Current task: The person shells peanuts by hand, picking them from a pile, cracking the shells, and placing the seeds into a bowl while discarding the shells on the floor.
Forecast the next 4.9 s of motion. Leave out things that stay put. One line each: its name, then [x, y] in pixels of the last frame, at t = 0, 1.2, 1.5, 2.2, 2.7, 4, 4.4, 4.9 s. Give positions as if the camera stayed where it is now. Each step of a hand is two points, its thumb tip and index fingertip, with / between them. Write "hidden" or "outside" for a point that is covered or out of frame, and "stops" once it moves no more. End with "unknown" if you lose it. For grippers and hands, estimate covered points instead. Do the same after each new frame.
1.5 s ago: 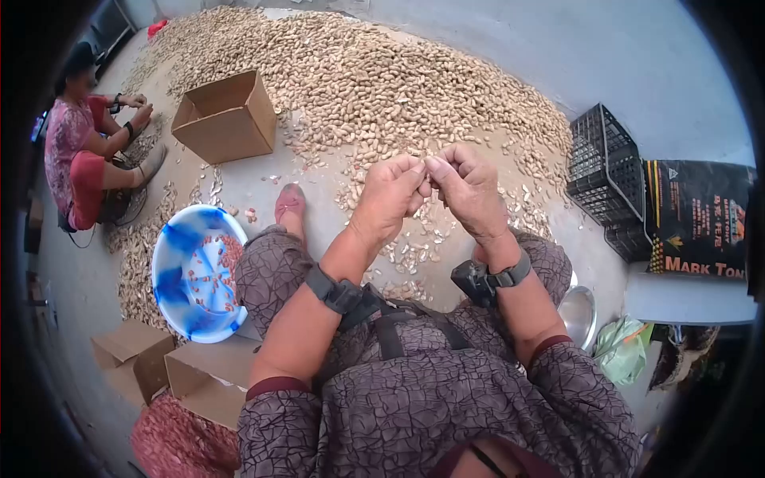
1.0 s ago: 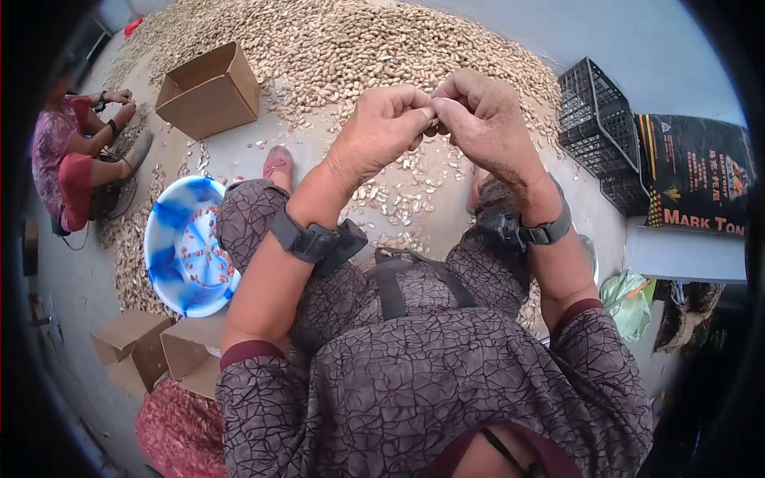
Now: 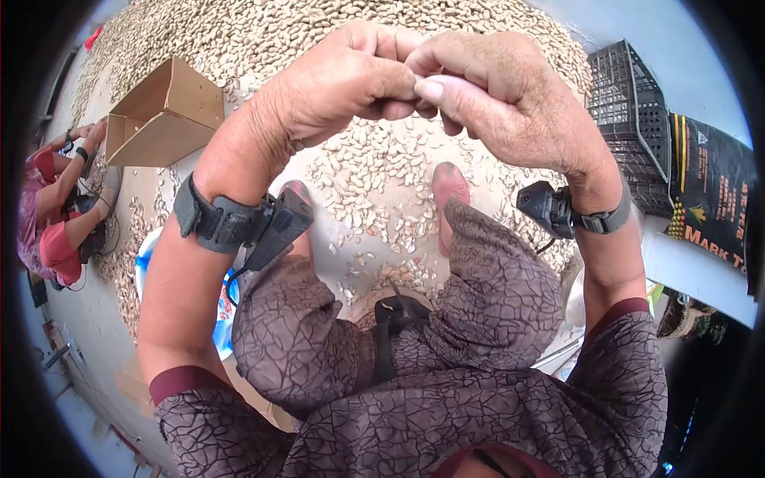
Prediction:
left hand: [437, 92]/[449, 97] [301, 126]/[314, 125] [298, 135]/[310, 133] [304, 136]/[317, 133] [330, 147]/[340, 153] [357, 145]/[370, 131] [365, 148]/[378, 140] [363, 130]/[377, 127]
right hand: [443, 89]/[438, 93] [375, 198]/[355, 194] [371, 175]/[356, 174] [353, 194]/[355, 185] [343, 173]/[346, 174] [354, 132]/[340, 132] [357, 138]/[345, 139] [354, 124]/[345, 135]

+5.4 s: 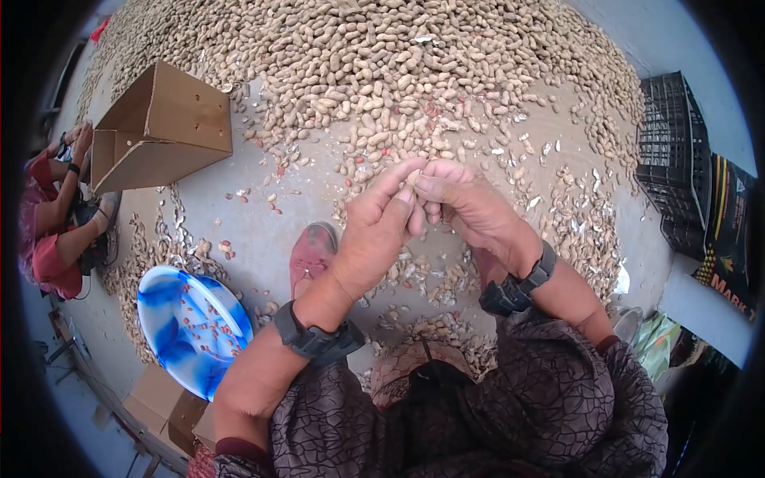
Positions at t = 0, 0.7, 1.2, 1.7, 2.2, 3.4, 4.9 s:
peanut pod: [412, 179] [408, 179] [414, 189] [419, 189] [425, 184] [424, 189] [427, 206]
left hand: [411, 190]/[423, 164] [400, 175]/[415, 165] [400, 174]/[410, 189] [392, 174]/[413, 186] [409, 190]/[416, 185] [401, 189]/[410, 199] [420, 204]/[432, 210]
right hand: [424, 179]/[411, 190] [420, 178]/[414, 193] [416, 199]/[422, 192] [424, 195]/[426, 193] [425, 195]/[423, 184] [428, 195]/[420, 192] [430, 215]/[420, 205]

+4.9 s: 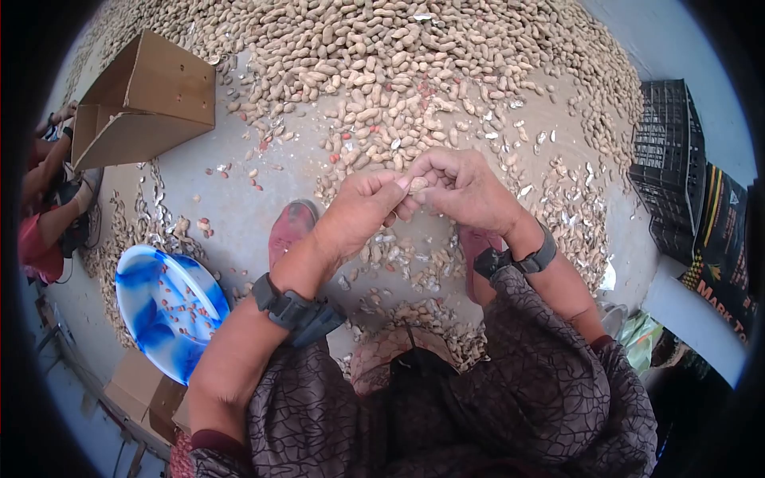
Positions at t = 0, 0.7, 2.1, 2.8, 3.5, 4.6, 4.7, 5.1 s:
peanut pod: [417, 185] [407, 164] hidden hidden hidden hidden hidden hidden
peanut pod: hidden hidden hidden [418, 174] [432, 171] [404, 172] [403, 175] [401, 166]
left hand: [410, 183]/[421, 191] [399, 169]/[415, 154] [385, 185]/[400, 176] [410, 180]/[426, 173] [423, 203]/[441, 188] [397, 168]/[411, 162] [390, 162]/[406, 159] [389, 155]/[412, 149]
right hand: [420, 196]/[410, 184] [422, 177]/[416, 163] [467, 146]/[453, 133] [430, 168]/[408, 162] [426, 176]/[401, 170] [413, 170]/[408, 184] [413, 172]/[406, 182] [421, 166]/[409, 165]

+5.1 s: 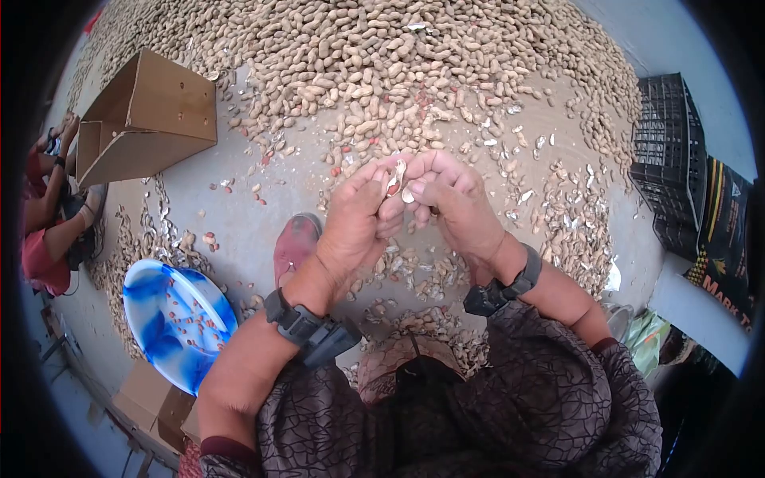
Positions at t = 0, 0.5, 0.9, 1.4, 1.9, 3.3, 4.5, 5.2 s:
peanut pod: [398, 180] [415, 186] [402, 206] hidden hidden hidden hidden hidden
peanut pod: hidden hidden hidden hidden hidden [439, 177] [426, 194] [427, 195]
left hand: [385, 170]/[408, 162] [404, 184]/[410, 190] [407, 206]/[418, 205] [387, 207]/[403, 209] [390, 204]/[404, 204] [433, 199]/[440, 160] [431, 224]/[439, 192] [425, 229]/[436, 211]
right hand: [417, 179]/[405, 179] [424, 185]/[421, 193] [413, 210]/[412, 207] [487, 173]/[493, 172] [497, 143]/[496, 135] [457, 164]/[444, 168] [417, 205]/[395, 180] [416, 216]/[395, 192]

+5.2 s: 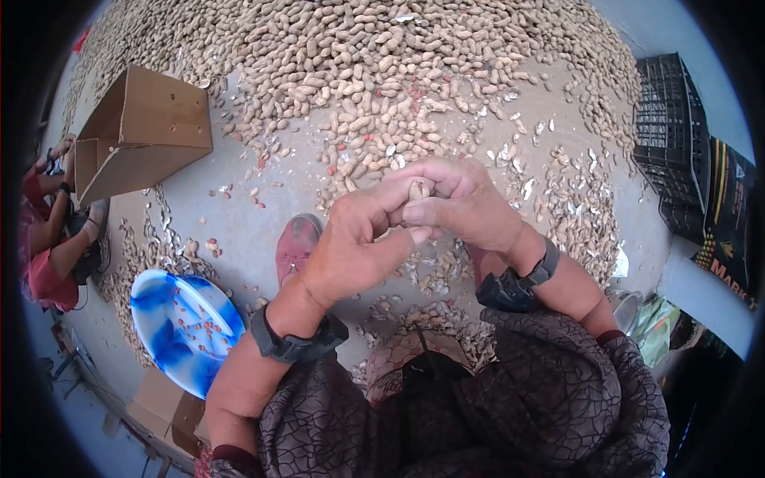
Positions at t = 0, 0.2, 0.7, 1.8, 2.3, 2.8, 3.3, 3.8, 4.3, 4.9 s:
peanut pod: [418, 191] [411, 192] [398, 165] [390, 189] [391, 197] [425, 188] hidden hidden hidden hidden
peanut pod: hidden hidden hidden hidden hidden hidden hidden hidden [485, 118] [415, 205]
left hand: [419, 226]/[430, 207] [414, 212]/[430, 197] [398, 170]/[405, 154] [376, 166]/[400, 171] [369, 159]/[400, 182] [386, 187]/[405, 191] [379, 198]/[397, 190] [385, 197]/[401, 197] [376, 191]/[392, 196] [405, 195]/[416, 197]
right hand: [407, 213]/[386, 190] [400, 211]/[387, 196] [408, 167]/[402, 176] [397, 190]/[399, 187] [405, 202]/[398, 198] [429, 189]/[423, 181] [501, 126]/[509, 117] [498, 118]/[505, 112] [483, 127]/[485, 124] [425, 192]/[419, 190]

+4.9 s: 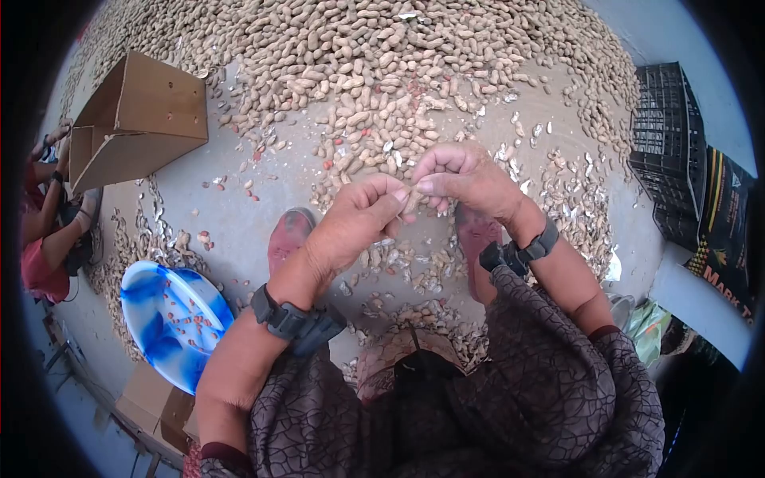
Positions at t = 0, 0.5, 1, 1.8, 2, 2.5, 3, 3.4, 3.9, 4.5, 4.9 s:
peanut pod: [412, 201] [412, 183] [421, 190] [423, 183] [423, 185] [390, 167] [390, 171] [398, 170] [401, 184] [404, 199] hidden
left hand: [403, 191]/[414, 193] [419, 202]/[434, 191] [428, 221]/[435, 200] [420, 216]/[430, 192] [426, 220]/[438, 197] [387, 166]/[402, 156] [379, 167]/[396, 162] [380, 166]/[400, 173] [386, 174]/[398, 190] [391, 205]/[411, 199] [381, 193]/[395, 192]
right hand: [424, 188]/[417, 186] [413, 198]/[390, 179] [411, 202]/[383, 192] [414, 208]/[384, 179] [404, 207]/[389, 182] [415, 170]/[411, 176] [398, 174]/[402, 189] [399, 182]/[401, 190] [398, 212]/[412, 202] [415, 194]/[410, 188] [505, 138]/[509, 130]

